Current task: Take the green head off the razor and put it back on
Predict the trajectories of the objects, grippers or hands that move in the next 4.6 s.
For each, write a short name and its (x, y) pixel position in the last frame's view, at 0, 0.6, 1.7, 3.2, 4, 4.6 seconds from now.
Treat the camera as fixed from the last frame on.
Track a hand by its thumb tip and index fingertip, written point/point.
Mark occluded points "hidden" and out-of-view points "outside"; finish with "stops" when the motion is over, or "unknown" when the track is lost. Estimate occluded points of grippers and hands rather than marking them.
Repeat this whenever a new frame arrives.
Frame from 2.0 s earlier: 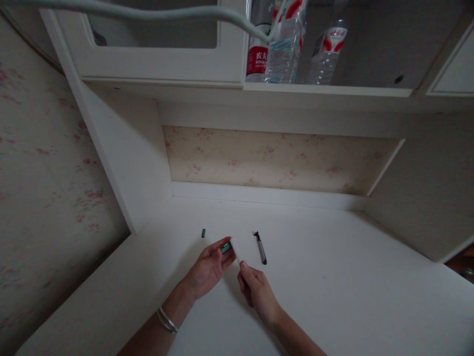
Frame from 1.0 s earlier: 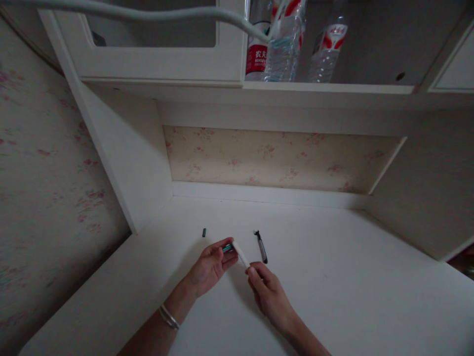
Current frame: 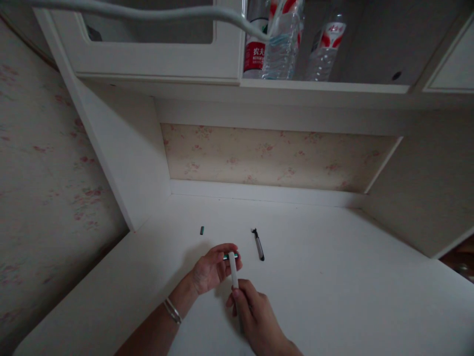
white toothbrush: (236, 283) (236, 279) (241, 270) (242, 269) (239, 273) (251, 266)
right hand: (237, 288)/(231, 297) (238, 282)/(234, 295) (241, 277)/(236, 289) (241, 275)/(238, 288) (241, 277)/(238, 291) (248, 272)/(244, 274)

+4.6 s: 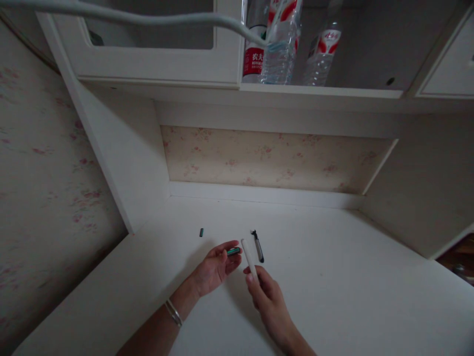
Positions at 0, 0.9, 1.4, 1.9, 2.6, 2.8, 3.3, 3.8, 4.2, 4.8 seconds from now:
white toothbrush: (252, 267) (263, 256) (340, 242) (346, 247) (339, 257) (339, 260) (339, 258) (341, 262) stops
green razor head: (234, 251) (254, 257) (332, 244) (338, 249) stops
green razor head: (201, 232) (201, 232) (201, 232) (201, 232) (201, 232) (201, 232) (201, 232) (201, 232) (203, 229) (231, 233)
left hand: (226, 251)/(234, 244) (238, 259)/(247, 252) (247, 268)/(252, 261) (248, 271)/(253, 263) (248, 271)/(253, 265) (248, 271)/(253, 266) (227, 258)/(229, 255) (199, 237)/(204, 225) (202, 236)/(207, 225) (227, 235)/(229, 228)
right hand: (248, 274)/(244, 276) (256, 261)/(251, 259) (330, 247)/(333, 250) (336, 250)/(343, 256) (338, 259)/(336, 260) (337, 258)/(336, 265) (334, 255)/(335, 253) (296, 248)/(292, 249) (260, 241)/(263, 242) (262, 239)/(261, 239)

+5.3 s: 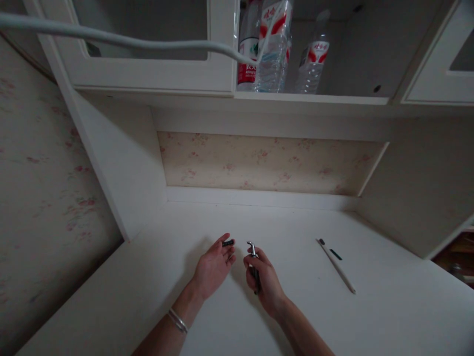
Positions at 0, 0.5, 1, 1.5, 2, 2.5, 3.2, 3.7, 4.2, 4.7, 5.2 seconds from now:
green razor head: (228, 242) (234, 250) (238, 254) (239, 256) (238, 258) (237, 262) (237, 257) (240, 255) (239, 256) stops
black and silver razor handle: (254, 268) (248, 276) (246, 277) (245, 278) (248, 277) (249, 283) (253, 286) (252, 282) (246, 285) stops
left hand: (222, 243)/(228, 235) (227, 252)/(232, 240) (233, 259)/(236, 245) (234, 261)/(237, 246) (232, 265)/(237, 246) (232, 270)/(238, 253) (232, 261)/(236, 246) (238, 260)/(240, 253) (239, 261)/(239, 257) stops
right hand: (248, 255)/(249, 254) (247, 260)/(244, 278) (245, 263)/(242, 279) (244, 264)/(244, 281) (244, 264)/(244, 281) (244, 266)/(240, 283) (245, 264)/(241, 273) (248, 258)/(240, 266) (245, 260)/(238, 272) (245, 261)/(238, 275) (244, 261)/(237, 277)

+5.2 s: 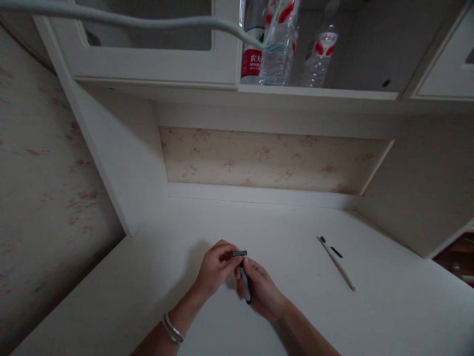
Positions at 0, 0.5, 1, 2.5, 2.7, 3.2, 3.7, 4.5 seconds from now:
green razor head: (239, 253) (243, 249) (243, 249) (254, 245) (255, 241) (300, 226) (318, 239) (313, 238)
black and silver razor handle: (245, 280) (246, 275) (246, 275) (247, 264) (250, 262) (305, 245) (326, 254) (325, 254)
left hand: (241, 257)/(241, 255) (240, 254)/(241, 251) (239, 253)/(242, 254) (239, 253)/(240, 249) (239, 255)/(240, 250) (242, 262)/(243, 257) (243, 264)/(244, 259) (244, 266)/(245, 261)
right hand: (245, 257)/(238, 272) (245, 259)/(238, 265) (245, 259)/(238, 263) (242, 260)/(239, 251) (246, 256)/(244, 246) (303, 243)/(302, 240) (323, 253)/(321, 254) (321, 251)/(323, 248)

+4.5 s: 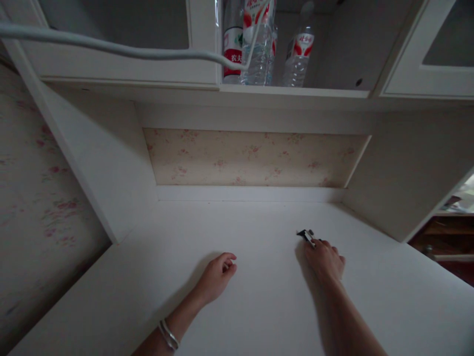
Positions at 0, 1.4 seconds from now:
right hand: (310, 244)/(311, 241) (275, 253)/(272, 252)

